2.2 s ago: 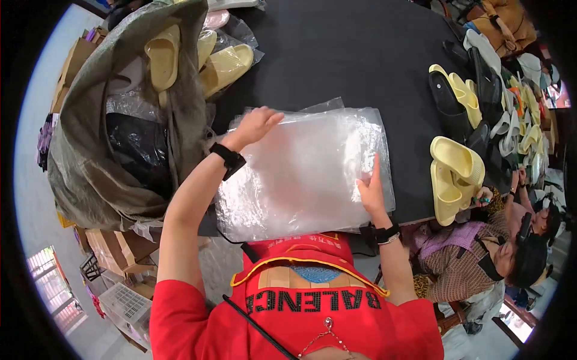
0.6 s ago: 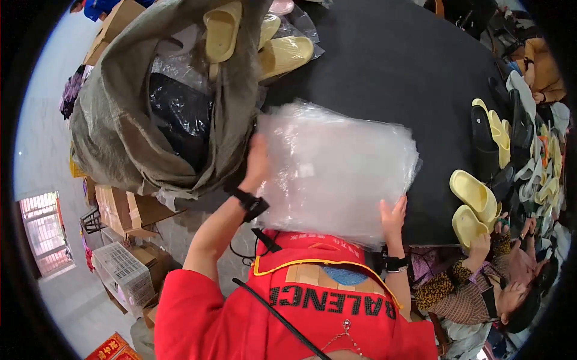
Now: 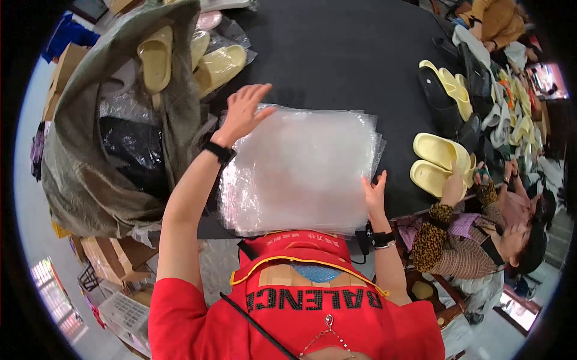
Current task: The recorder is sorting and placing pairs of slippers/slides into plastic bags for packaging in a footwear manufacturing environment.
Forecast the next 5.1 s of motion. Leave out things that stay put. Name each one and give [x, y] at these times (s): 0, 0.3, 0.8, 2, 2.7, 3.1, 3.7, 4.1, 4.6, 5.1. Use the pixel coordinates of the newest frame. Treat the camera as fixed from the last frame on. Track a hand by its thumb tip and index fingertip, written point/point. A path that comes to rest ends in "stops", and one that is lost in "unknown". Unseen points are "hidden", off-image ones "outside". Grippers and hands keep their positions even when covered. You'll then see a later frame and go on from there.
pair of yellow ribbed slides: [156, 59] [156, 59] [156, 59] [218, 88] [306, 169] [298, 173] [306, 184] stops
clear plastic slipper bag: hidden hidden hidden [223, 92] [295, 175] [290, 178] [289, 184] [292, 177] stops
left hand: [270, 109]/[265, 86] [312, 146]/[319, 125] [291, 143]/[280, 134] [218, 173]/[238, 156] [223, 197]/[241, 207] [213, 164]/[235, 167] [231, 175]/[233, 154] [230, 182]/[232, 177] [268, 211]/[281, 193] [313, 189]/[311, 180]
right hand: [364, 178]/[383, 173] [357, 177]/[373, 169] [346, 170]/[359, 159] [322, 206]/[320, 182] [373, 172]/[369, 172] [372, 177]/[369, 180] [381, 179]/[379, 179] [365, 135]/[365, 136] [369, 164]/[366, 163] [367, 170]/[364, 174]

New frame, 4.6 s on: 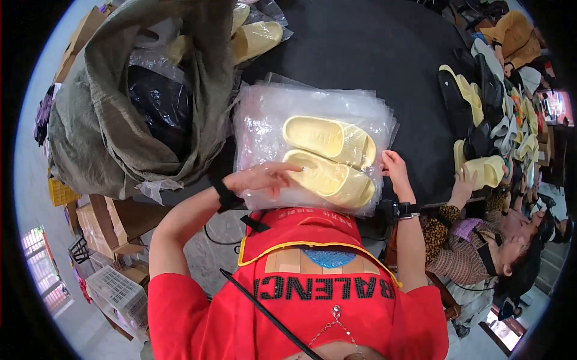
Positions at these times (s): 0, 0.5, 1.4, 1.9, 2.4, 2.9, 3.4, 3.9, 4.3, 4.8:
pair of yellow ribbed slides: [329, 160] [328, 163] [295, 159] [247, 133] [317, 90] [275, 88] [325, 141] [350, 135] [447, 88] [451, 88]
clear plastic slipper bag: [311, 157] [312, 158] [316, 155] [315, 155] [316, 176] [317, 153] hidden hidden hidden hidden
left hand: [286, 183]/[300, 167] [330, 168]/[330, 160] [298, 168]/[300, 153] [240, 137]/[243, 130] [306, 106]/[301, 91] [280, 94]/[277, 89] [319, 145]/[325, 138] [337, 148]/[352, 136] [322, 138]/[328, 122] [253, 134]/[231, 117]
right hand: [386, 151]/[382, 151] [383, 157]/[379, 161] [385, 158]/[384, 152] [374, 180]/[373, 183] [369, 184]/[380, 176] [355, 191]/[362, 182] [346, 184]/[352, 162] [376, 173]/[385, 138] [456, 123]/[473, 117] [375, 162]/[392, 156]

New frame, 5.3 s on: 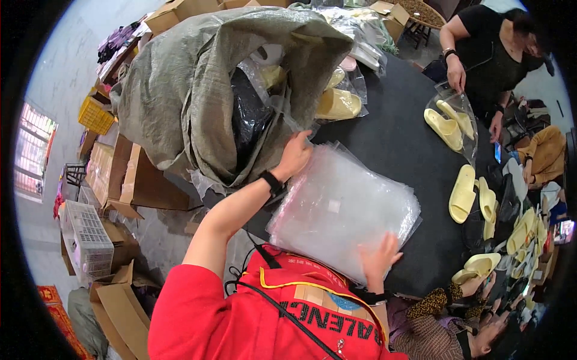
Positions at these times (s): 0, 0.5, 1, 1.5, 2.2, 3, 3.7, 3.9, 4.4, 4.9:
pair of pale yellow slides: [336, 99] [338, 100] [365, 99] [353, 222] [352, 226] [330, 212] [351, 129] [374, 195] [332, 169] [343, 213]
clear plastic slipper bag: [343, 96] [344, 97] [370, 100] [345, 218] [348, 220] [348, 210] [348, 218] [336, 232] [347, 222] [344, 215]
left hand: [312, 148]/[307, 129] [341, 113]/[333, 103] [357, 116]/[353, 115] [321, 206]/[326, 184] [288, 208]/[317, 210] [322, 217]/[327, 212] [320, 125]/[326, 114] [369, 190]/[371, 184] [330, 165]/[331, 161] [340, 217]/[346, 211]
right hand: [365, 247]/[391, 234] [334, 256]/[352, 236] [334, 258]/[351, 241] [384, 243]/[378, 239] [389, 232]/[383, 232] [392, 230]/[385, 229] [403, 226]/[405, 223] [381, 246]/[399, 241] [365, 263]/[372, 258] [381, 257]/[389, 248]

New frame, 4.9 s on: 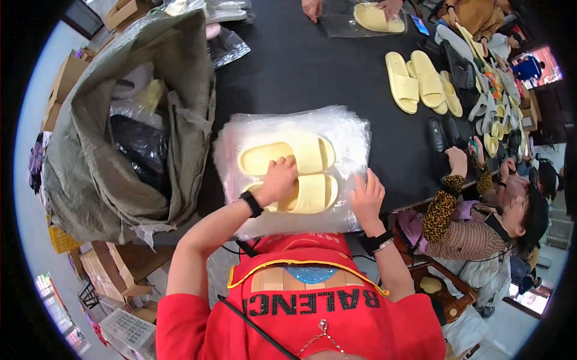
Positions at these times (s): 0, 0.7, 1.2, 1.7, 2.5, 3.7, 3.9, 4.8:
pair of pale yellow slides: [290, 173] [278, 157] [349, 135] [415, 118] stops
pair of black slides: [141, 150] [141, 150] [141, 150] [141, 150] [141, 150] [164, 127] [153, 141] [315, 181]
clear plastic slipper bag: hidden hidden hidden hidden [146, 140] [167, 122] [155, 134] [305, 180]
left hand: [291, 178]/[293, 169] [273, 170]/[280, 153] [308, 165]/[313, 138] [253, 172]/[245, 150] [279, 156]/[277, 128] [155, 122]/[133, 111] [148, 143]/[132, 135] [233, 190]/[241, 178]
right hand: [357, 191]/[360, 178] [339, 178]/[350, 149] [385, 155]/[386, 135] [392, 136]/[400, 126] [345, 158]/[367, 138] [309, 180]/[317, 153] unknown

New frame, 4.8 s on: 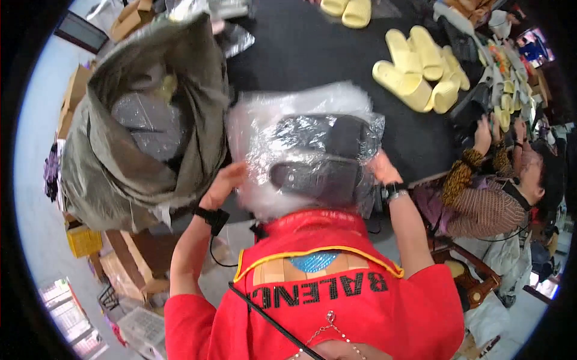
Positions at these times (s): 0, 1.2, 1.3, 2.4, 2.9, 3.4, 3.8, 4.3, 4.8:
pair of black slides: [322, 158] [312, 159] [312, 158] [268, 148] [193, 85] [290, 113] [283, 149] [279, 128] [346, 118]
left hand: [244, 175]/[251, 164] [254, 166]/[256, 151] [257, 165]/[259, 150] [254, 155]/[258, 148] [180, 109]/[180, 101] [291, 113]/[290, 107] [274, 154]/[276, 144] [256, 140]/[260, 131] [291, 144]/[296, 122]
right hand: [366, 147]/[358, 143] [364, 130]/[364, 122] [366, 131]/[367, 124] [375, 180]/[375, 179] [374, 173]/[375, 170] [364, 180]/[366, 174] [330, 192]/[337, 159] [338, 156]/[347, 133] [368, 131]/[369, 119]

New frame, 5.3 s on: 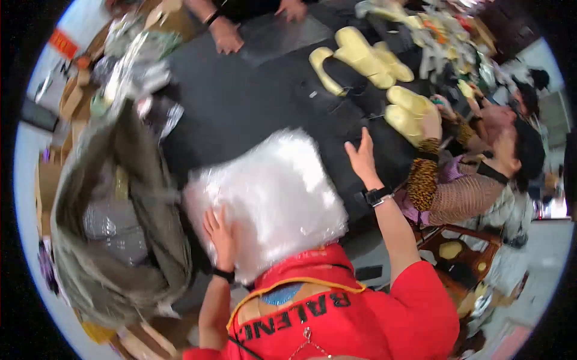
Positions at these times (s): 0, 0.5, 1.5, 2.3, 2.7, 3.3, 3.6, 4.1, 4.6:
stack of clear plastic bags: [268, 202] [263, 202] [260, 212] stops
pair of gray slides in clear bag: [114, 229] [114, 229] [114, 229] [110, 228] [176, 222] [209, 212] [241, 198] [254, 195] [254, 204]
left hand: [232, 224]/[220, 209] [209, 211]/[189, 205] [167, 171]/[160, 161] [104, 217]/[99, 216] [244, 242]/[238, 219] [186, 220]/[161, 216] [198, 229]/[202, 223] [246, 213]/[243, 193] [250, 215]/[249, 202]
right hand: [349, 143]/[366, 128] [318, 181]/[335, 166] [290, 236]/[286, 198] [292, 240]/[285, 203] [293, 193]/[288, 186] [282, 203]/[282, 202] [320, 185]/[321, 178] [324, 188]/[325, 177] [327, 185]/[328, 173]

